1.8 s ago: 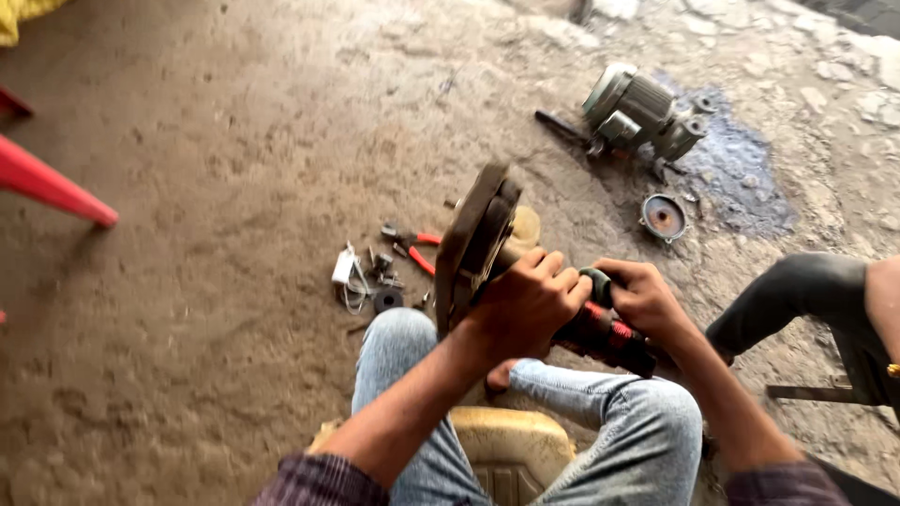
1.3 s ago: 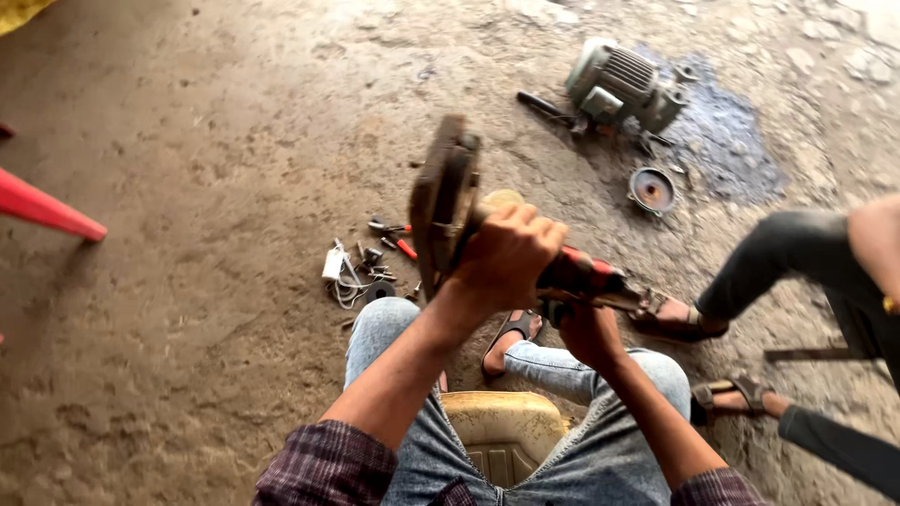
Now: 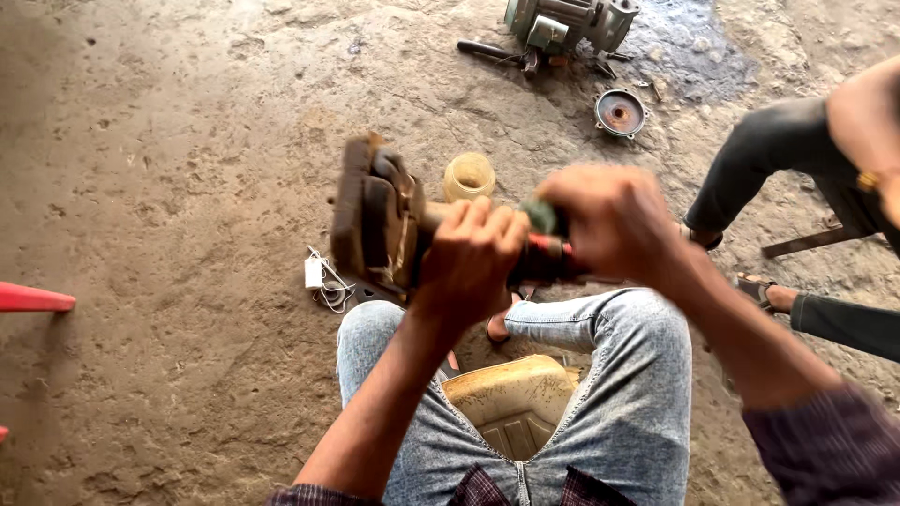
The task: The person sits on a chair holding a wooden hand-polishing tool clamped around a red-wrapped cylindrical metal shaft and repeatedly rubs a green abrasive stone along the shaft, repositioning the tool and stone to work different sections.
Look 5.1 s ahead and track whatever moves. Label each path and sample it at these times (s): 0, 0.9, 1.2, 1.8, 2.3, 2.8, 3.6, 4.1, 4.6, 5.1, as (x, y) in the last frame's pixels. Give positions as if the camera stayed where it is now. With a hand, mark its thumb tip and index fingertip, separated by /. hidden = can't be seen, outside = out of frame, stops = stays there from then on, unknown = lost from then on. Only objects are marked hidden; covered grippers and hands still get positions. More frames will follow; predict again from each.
wooden tool with red-wrapped shaft: (439, 236) (472, 238) (469, 239) (412, 230) (381, 216) (478, 246) (446, 237) (473, 210) (440, 240) (453, 240)
green folded abrasive pad: (540, 216) (566, 245) (560, 235) (529, 263) (499, 289) (577, 188) (538, 224) (563, 286) (575, 258) (588, 223)
left hand: (501, 254)/(514, 215) (522, 260)/(531, 228) (513, 270)/(533, 230) (481, 260)/(502, 211) (463, 220)/(467, 184) (519, 270)/(538, 238) (504, 260)/(513, 227) (528, 228)/(527, 206) (497, 260)/(509, 226) (503, 257)/(514, 228)
right hand: (554, 213)/(544, 212) (585, 243)/(565, 234) (567, 232)/(552, 224) (510, 261)/(514, 241) (491, 288)/(493, 279) (577, 178)/(574, 185) (536, 216)/(530, 212) (575, 280)/(570, 283) (529, 267)/(515, 251) (606, 207)/(586, 209)

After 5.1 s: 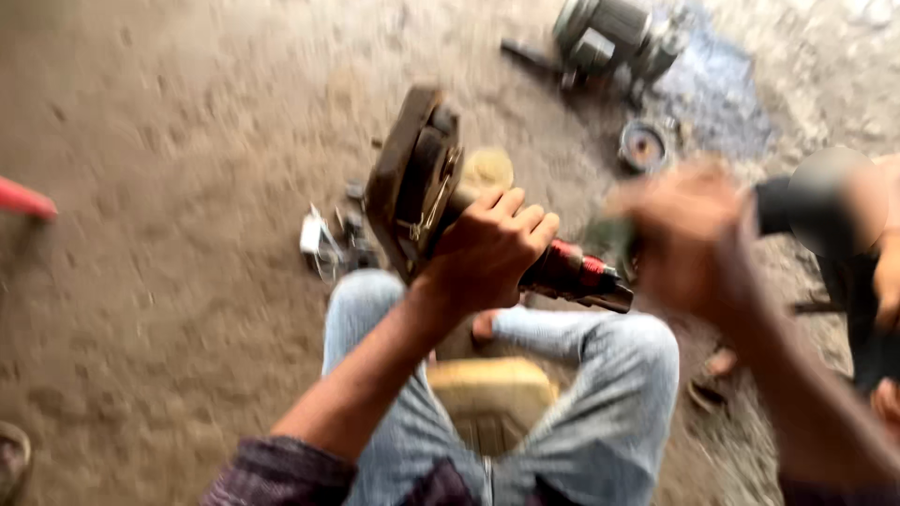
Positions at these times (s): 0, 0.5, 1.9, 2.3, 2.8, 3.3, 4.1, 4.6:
wooden tool with red-wrapped shaft: (471, 228) (462, 188) (512, 205) (507, 218) (495, 207) (496, 221) (478, 234) (465, 230)
green folded abrasive pad: (612, 239) hidden (562, 314) (585, 313) (585, 316) (593, 284) (653, 243) (655, 284)
left hand: (517, 255)/(535, 229) (510, 219)/(518, 195) (542, 230)/(556, 207) (544, 233)/(554, 215) (537, 238)/(552, 213) (560, 273)/(590, 233) (551, 285)/(558, 278) (538, 278)/(547, 275)
right hand: (633, 226)/(613, 224) (577, 296)/(561, 296) (582, 316)/(576, 307) (608, 315)/(593, 298) (585, 312)/(571, 327) (598, 279)/(577, 294) (681, 227)/(650, 237) (648, 300)/(643, 284)

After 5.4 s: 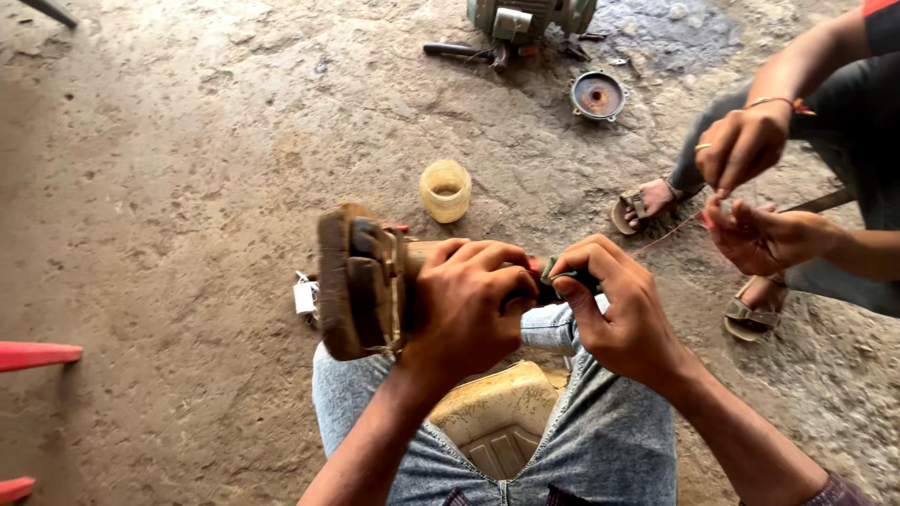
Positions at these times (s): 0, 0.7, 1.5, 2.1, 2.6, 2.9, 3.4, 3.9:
wooden tool with red-wrapped shaft: (429, 281) (430, 288) (489, 274) (477, 276) (479, 276) (491, 275) stops
green folded abrasive pad: (565, 278) (559, 289) (591, 272) (596, 250) (644, 231) (684, 277) (618, 261) (616, 267)
left hand: (524, 296)/(525, 299) (523, 304)/(528, 308) (567, 295)/(575, 286) (550, 296)/(558, 293) (547, 294)/(555, 285) (553, 291)/(567, 279) (557, 287)/(569, 279) (559, 281)/(570, 277)
right hand: (555, 282)/(560, 276) (548, 283)/(538, 265) (560, 273)/(568, 257) (564, 240)/(577, 228) (653, 200)/(645, 199) (631, 247)/(658, 236) (570, 235)/(611, 230) (591, 233)/(591, 206)

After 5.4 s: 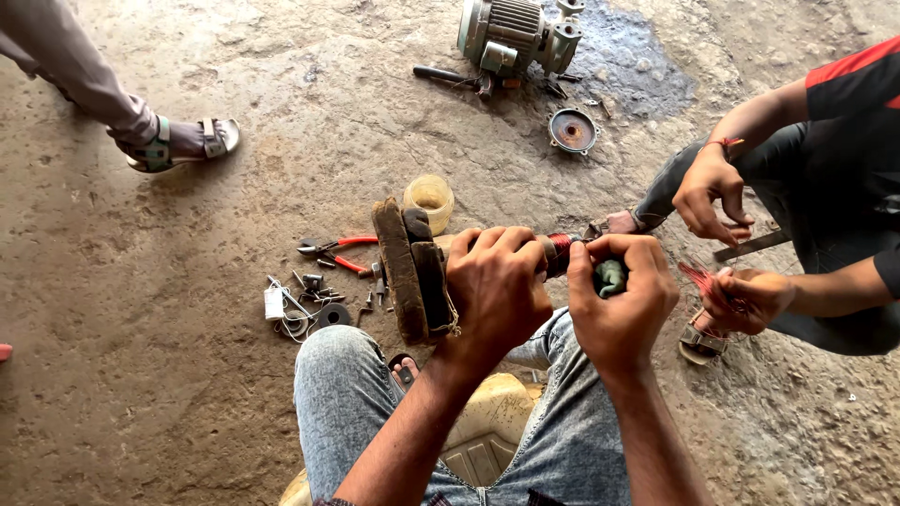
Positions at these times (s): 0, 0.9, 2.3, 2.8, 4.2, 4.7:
wooden tool with red-wrapped shaft: (467, 264) (464, 266) (453, 269) (483, 273) stops
green folded abrasive pad: (609, 277) (628, 274) (626, 258) (599, 232) (647, 237) (642, 230)
left hand: (533, 265)/(538, 254) (534, 266)/(537, 259) (526, 273)/(531, 261) (557, 288)/(568, 284) (550, 286)/(562, 275) (553, 285)/(562, 279)
right hand: (578, 243)/(596, 252) (587, 249)/(594, 239) (576, 238)/(578, 234) (562, 222)/(564, 217) (595, 235)/(584, 226) (591, 225)/(620, 256)

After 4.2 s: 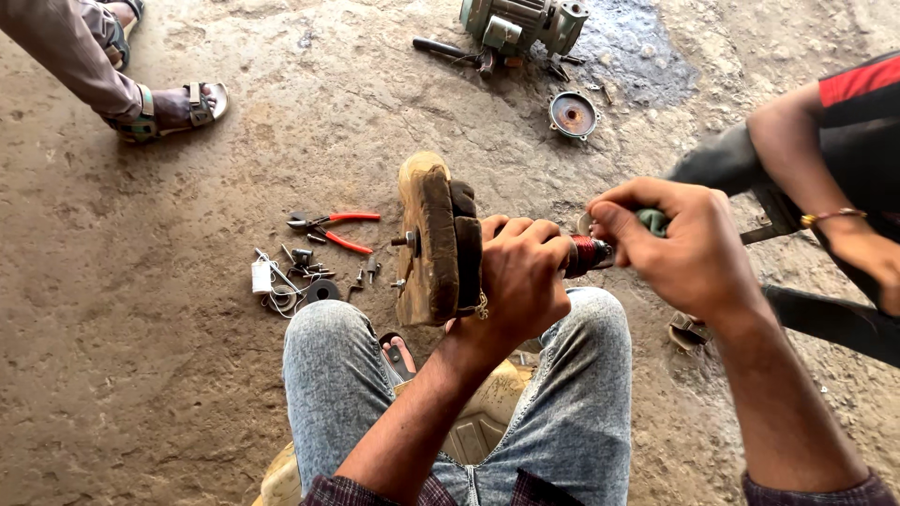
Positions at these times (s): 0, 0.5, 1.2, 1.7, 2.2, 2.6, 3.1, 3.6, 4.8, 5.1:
wooden tool with red-wrapped shaft: (485, 253) (487, 252) (483, 251) (471, 248) (431, 245) (428, 245) (434, 244) (437, 241) (463, 245) (470, 243)
green folded abrasive pad: (651, 222) (646, 216) (649, 246) (647, 262) (627, 292) (663, 281) (661, 266) (675, 261) (662, 232) (674, 259)
left hand: (549, 268)/(561, 258) (552, 268)/(561, 262) (544, 266)/(558, 256) (533, 262)/(547, 250) (510, 259)/(516, 249) (509, 258)/(514, 255) (512, 259)/(517, 255) (516, 257)/(522, 247) (535, 257)/(539, 247) (539, 257)/(541, 248)
right hand: (599, 218)/(588, 209) (595, 208)/(621, 241) (589, 264)/(621, 280) (614, 254)/(617, 233) (581, 305)/(573, 275) (608, 283)/(603, 266) (604, 264)/(597, 249) (619, 260)/(607, 233) (620, 220)/(617, 216) (633, 214)/(636, 265)

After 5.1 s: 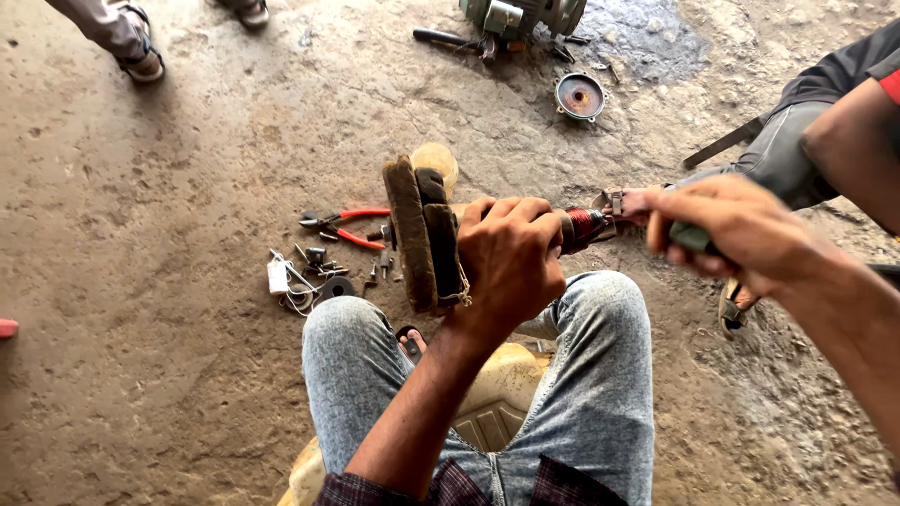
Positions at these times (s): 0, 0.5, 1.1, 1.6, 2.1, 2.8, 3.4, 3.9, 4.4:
wooden tool with red-wrapped shaft: (481, 232) (485, 234) (480, 233) (470, 236) (450, 232) (448, 235) stops
green folded abrasive pad: (692, 238) (682, 265) (690, 231) (676, 240) (698, 275) (675, 268) (683, 270) (691, 272) (683, 250)
left hand: (551, 243)/(554, 233) (548, 245)/(557, 229) (545, 244)/(554, 229) (536, 246)/(546, 234) (529, 242)/(535, 230) (527, 243)/(533, 236) (522, 245)/(527, 233) (526, 244)/(529, 236) (526, 248)/(530, 242)
right hand: (647, 194)/(652, 246) (649, 223)/(637, 248) (634, 248)/(642, 253) (636, 223)/(645, 206) (666, 237)/(657, 267) (651, 236)/(648, 264) (627, 272)/(646, 277) (644, 265)/(629, 250) (648, 221)/(621, 235)

